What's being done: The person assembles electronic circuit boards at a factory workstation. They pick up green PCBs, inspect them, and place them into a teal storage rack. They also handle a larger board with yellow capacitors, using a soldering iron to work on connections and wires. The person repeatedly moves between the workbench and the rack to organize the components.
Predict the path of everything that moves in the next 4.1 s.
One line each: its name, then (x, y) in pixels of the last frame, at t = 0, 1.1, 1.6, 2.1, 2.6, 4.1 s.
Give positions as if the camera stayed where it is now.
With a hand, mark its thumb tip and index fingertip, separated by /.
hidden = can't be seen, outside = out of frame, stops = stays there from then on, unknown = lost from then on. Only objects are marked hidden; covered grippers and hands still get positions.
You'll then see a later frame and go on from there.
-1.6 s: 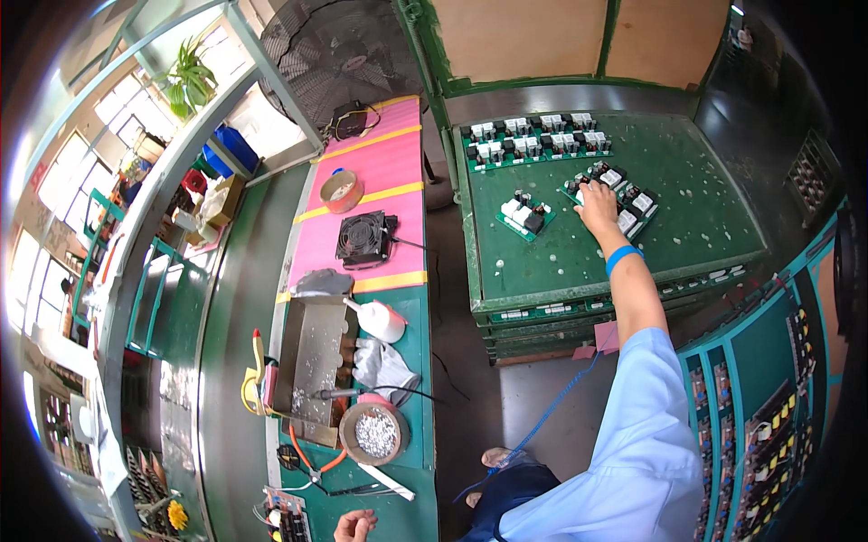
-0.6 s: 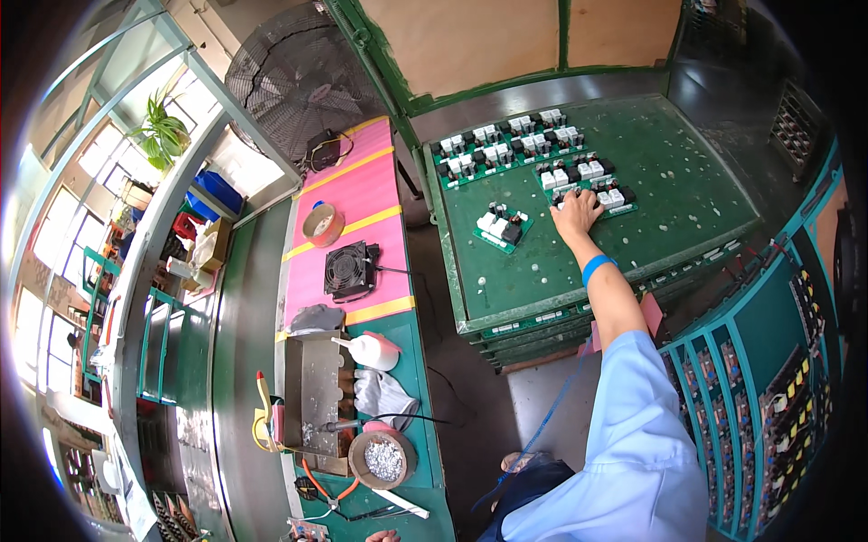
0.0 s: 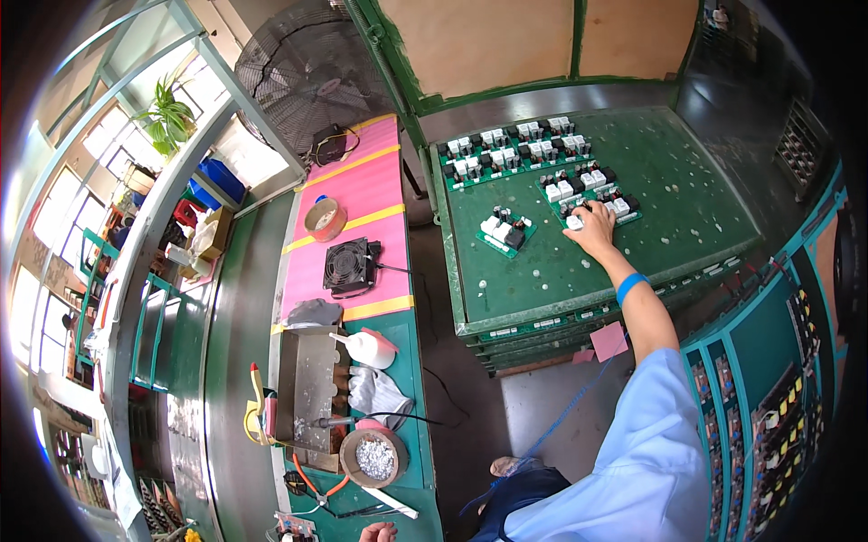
left hand: (386, 531)/(385, 524) (403, 538)/(403, 534) outside outside outside outside
right hand: (566, 235)/(576, 213) (556, 208)/(565, 189) (395, 498)/(383, 501) outside outside outside

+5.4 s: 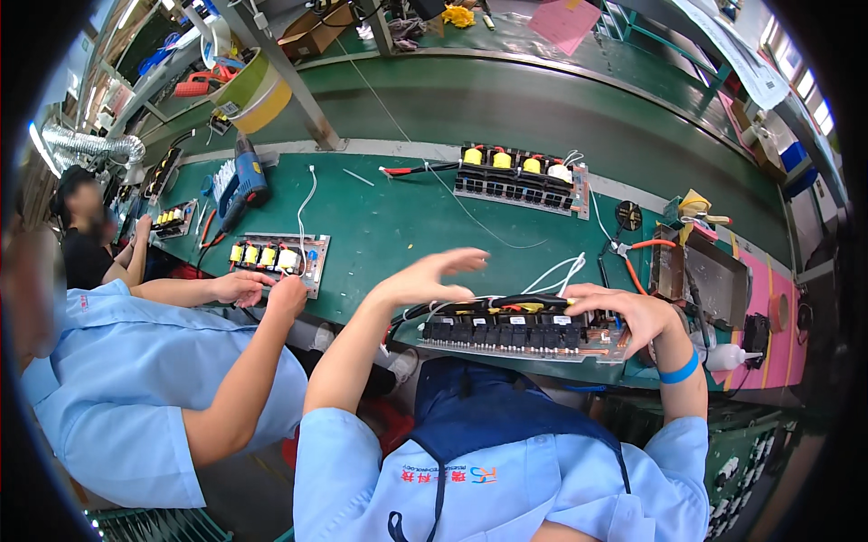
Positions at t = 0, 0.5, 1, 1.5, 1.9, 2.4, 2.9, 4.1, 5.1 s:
large green circuit board with yellow transformers and cables: (522, 329) (534, 329) (552, 308) (532, 310) (502, 317) (492, 315) (484, 318) (516, 274) (505, 281)
left hand: (471, 297)/(484, 254) (452, 350)/(447, 318) (478, 330)/(469, 304) (412, 295)/(429, 288) (427, 333)/(424, 314) (428, 335)/(426, 315) (421, 339)/(427, 321) (430, 255)/(453, 278) (421, 287)/(429, 286)
right hand: (614, 367)/(569, 315) (628, 355)/(597, 319) (632, 337)/(621, 300) (628, 330)/(612, 305) (588, 330)/(565, 313) (518, 336)/(508, 294) (513, 349)/(499, 306) (604, 252)/(596, 260) (577, 264)/(581, 268)

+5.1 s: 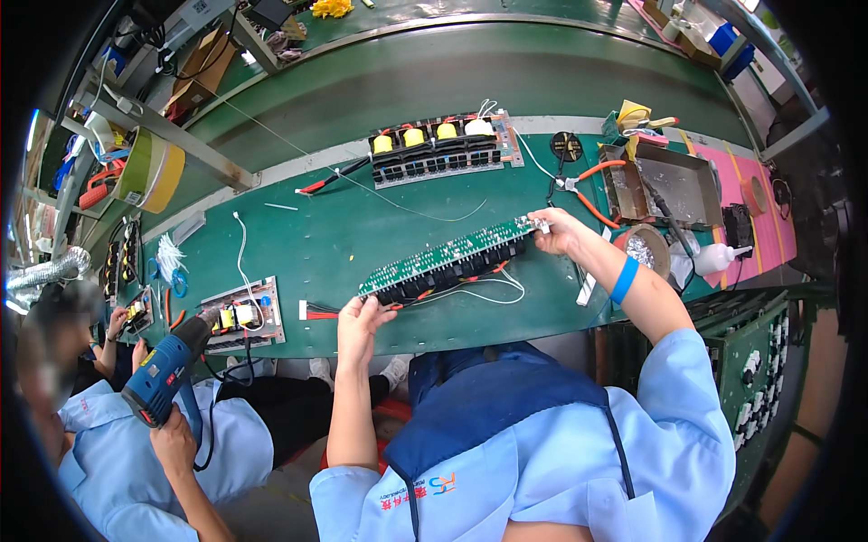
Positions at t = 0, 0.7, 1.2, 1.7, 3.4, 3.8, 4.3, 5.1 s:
large green circuit board with yellow transformers and cables: (454, 262) (443, 248) (457, 275) (467, 295) (459, 301) (462, 299) (459, 308) (454, 307)
left hand: (374, 296)/(381, 292) (330, 259)/(372, 257) (373, 319)/(392, 313) (380, 305)/(400, 303) (373, 354)/(384, 327) (376, 349)/(387, 326) (373, 390)/(380, 353) (378, 382)/(379, 347)
right hand: (528, 214)/(533, 218) (533, 185)/(523, 208) (543, 233)/(540, 240) (551, 259)/(537, 260) (541, 243)/(517, 251) (544, 241)/(518, 244) (563, 232)/(532, 232) (561, 239)/(531, 237)

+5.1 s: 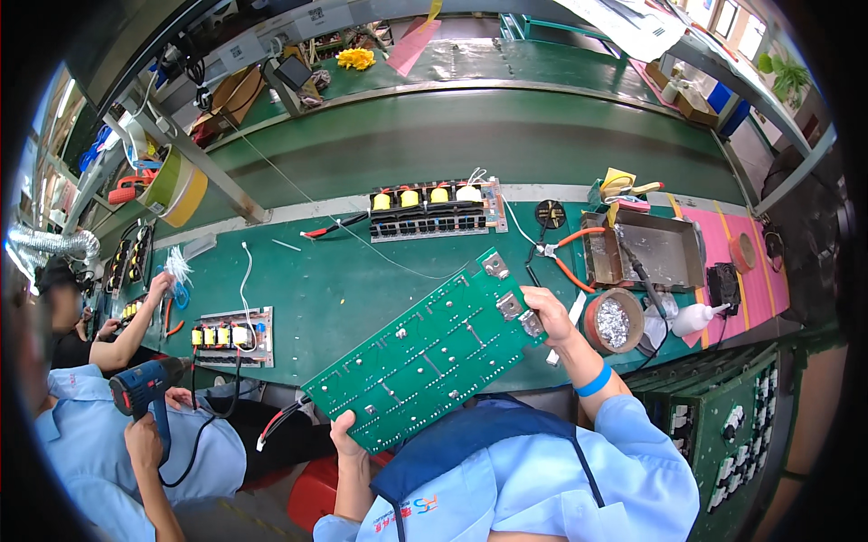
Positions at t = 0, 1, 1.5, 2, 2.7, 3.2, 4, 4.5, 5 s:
large green circuit board with yellow transformers and cables: (423, 354) (426, 355) (425, 355) (438, 349) (444, 353) (455, 339) (465, 326) (467, 327) (448, 325)
left hand: (349, 412)/(355, 382) (352, 396)/(369, 369) (359, 393)/(377, 369) (365, 393)/(381, 368) (383, 383)/(401, 362) (384, 372)/(403, 354) (375, 367)/(394, 345) stops
right hand: (526, 299)/(499, 297) (481, 300)/(466, 280) (482, 309)/(469, 292) (547, 251)/(554, 243) (506, 290)/(498, 280) (593, 266)/(590, 266) (533, 291)/(506, 291) (536, 293)/(510, 290) (529, 319)/(529, 283)

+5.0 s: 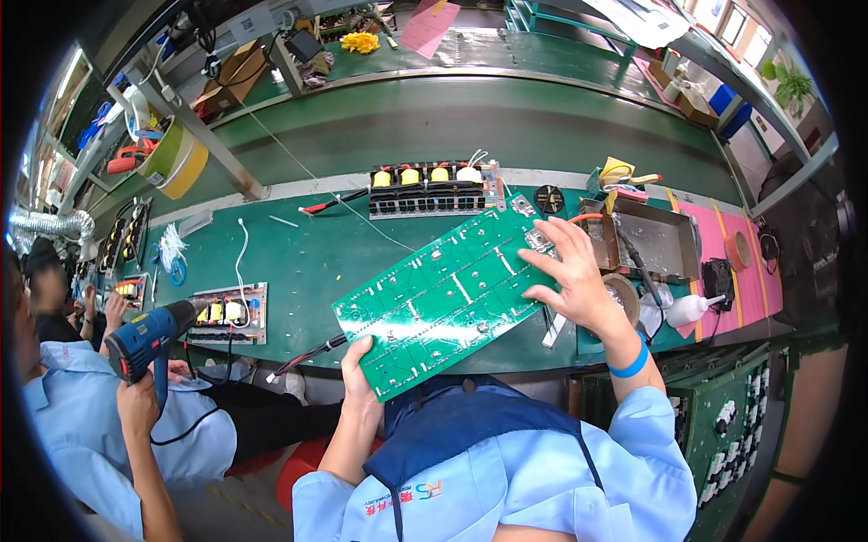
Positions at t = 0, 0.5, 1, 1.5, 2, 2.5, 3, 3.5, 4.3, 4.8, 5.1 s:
large green circuit board with yellow transformers and cables: (448, 297) (443, 298) (438, 292) (422, 281) (407, 282) (412, 309) (394, 521) outside outside outside outside
left hand: (368, 339)/(388, 316) (369, 335)/(385, 313) (366, 327)/(382, 310) (352, 303)/(379, 287) (343, 302)/(368, 292) (346, 373)/(355, 349) outside outside outside outside unknown
right hand: (528, 293)/(529, 256) (519, 298)/(506, 272) (566, 286)/(573, 280) (399, 368)/(381, 317) (409, 321)/(409, 281) (520, 288)/(494, 296) (426, 422)/(413, 432) outside outside outside outside

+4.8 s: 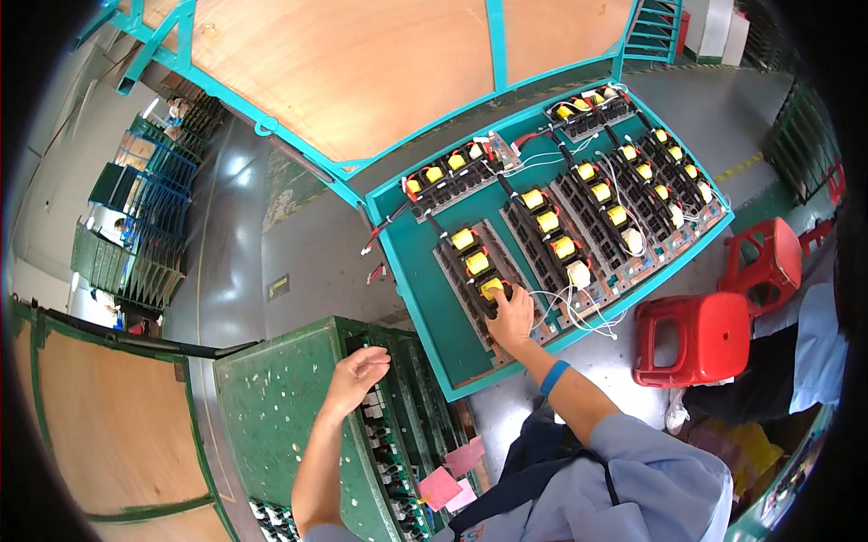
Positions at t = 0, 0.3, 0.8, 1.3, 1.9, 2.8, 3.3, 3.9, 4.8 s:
teal-framed hinged wooden rack shelf: (407, 61) (407, 61) outside outside (672, 76) (652, 41) (704, 105) (654, 213) (804, 309)
left hand: (384, 366)/(383, 351) (337, 212)/(333, 201) outside outside (486, 143)/(501, 94) (437, 120)/(445, 80) (489, 238)/(507, 167) (534, 334)/(554, 303) (696, 448)/(714, 434)
right hand: (489, 313)/(492, 288) (487, 309)/(497, 283) (582, 363)/(585, 343) (574, 405)/(574, 389) (719, 239)/(713, 235) (672, 207)/(665, 179) (675, 236)/(676, 212) (662, 406)/(665, 393) (643, 528)/(655, 519)

